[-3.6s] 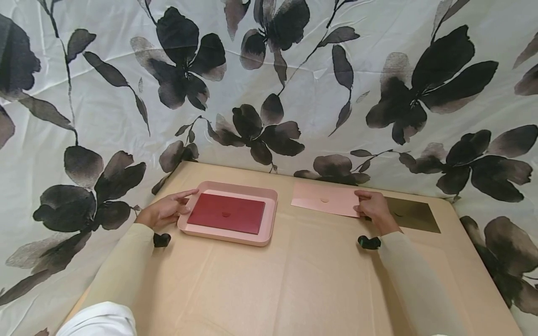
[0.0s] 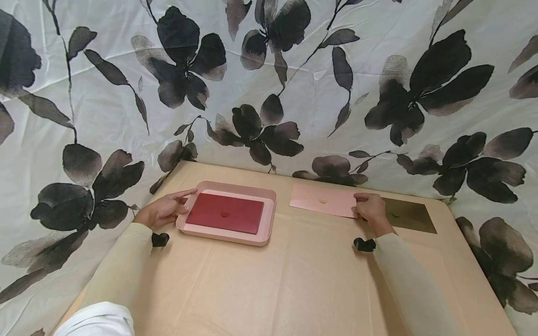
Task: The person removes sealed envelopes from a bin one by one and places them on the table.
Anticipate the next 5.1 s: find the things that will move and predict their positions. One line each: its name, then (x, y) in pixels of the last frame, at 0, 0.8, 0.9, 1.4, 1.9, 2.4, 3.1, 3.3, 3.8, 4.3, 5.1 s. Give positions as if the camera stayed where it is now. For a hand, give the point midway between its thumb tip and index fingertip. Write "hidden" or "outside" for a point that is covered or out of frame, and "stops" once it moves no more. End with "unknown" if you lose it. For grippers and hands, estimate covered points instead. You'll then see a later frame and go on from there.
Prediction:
right hand: (353, 202) (354, 202) (354, 201) (356, 201) (355, 202) (354, 204) (342, 200) (334, 200) (314, 202) (303, 205) (286, 206)

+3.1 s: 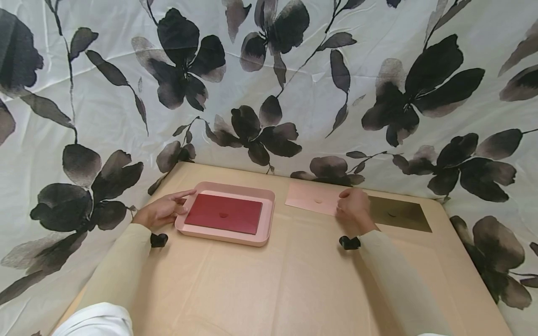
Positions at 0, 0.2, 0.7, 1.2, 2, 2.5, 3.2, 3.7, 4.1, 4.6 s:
right hand: (340, 199) (332, 200) (312, 202) (301, 205) (285, 206) (273, 210) (257, 204) (253, 204) (252, 202) (255, 207)

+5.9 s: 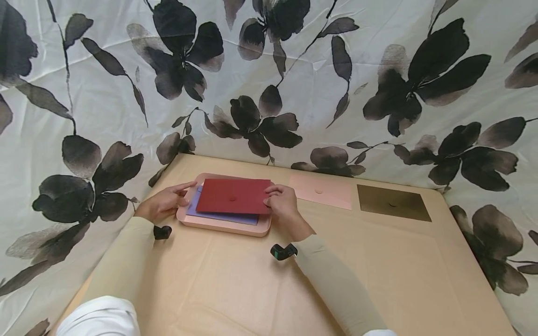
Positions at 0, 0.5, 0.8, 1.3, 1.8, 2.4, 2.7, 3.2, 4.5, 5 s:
red envelope: (235, 196) (245, 193) (254, 194) (268, 194) (282, 196) (294, 200) (299, 201) (310, 202) (339, 212) (350, 215)
right hand: (263, 197) (276, 192) (286, 192) (300, 192) (315, 194) (327, 198) (332, 199) (343, 202) (371, 212) unknown

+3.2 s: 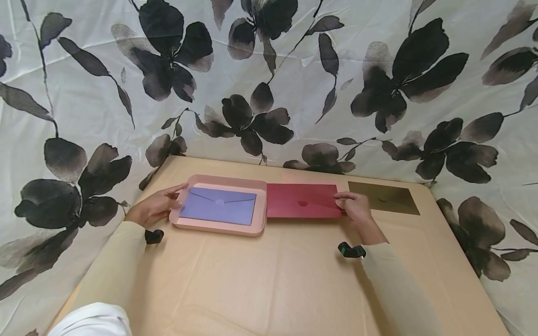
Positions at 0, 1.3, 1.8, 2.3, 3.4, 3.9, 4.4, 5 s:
red envelope: (303, 201) (331, 209) (342, 212) (353, 215) hidden hidden hidden (389, 226)
right hand: (335, 199) (362, 208) unknown

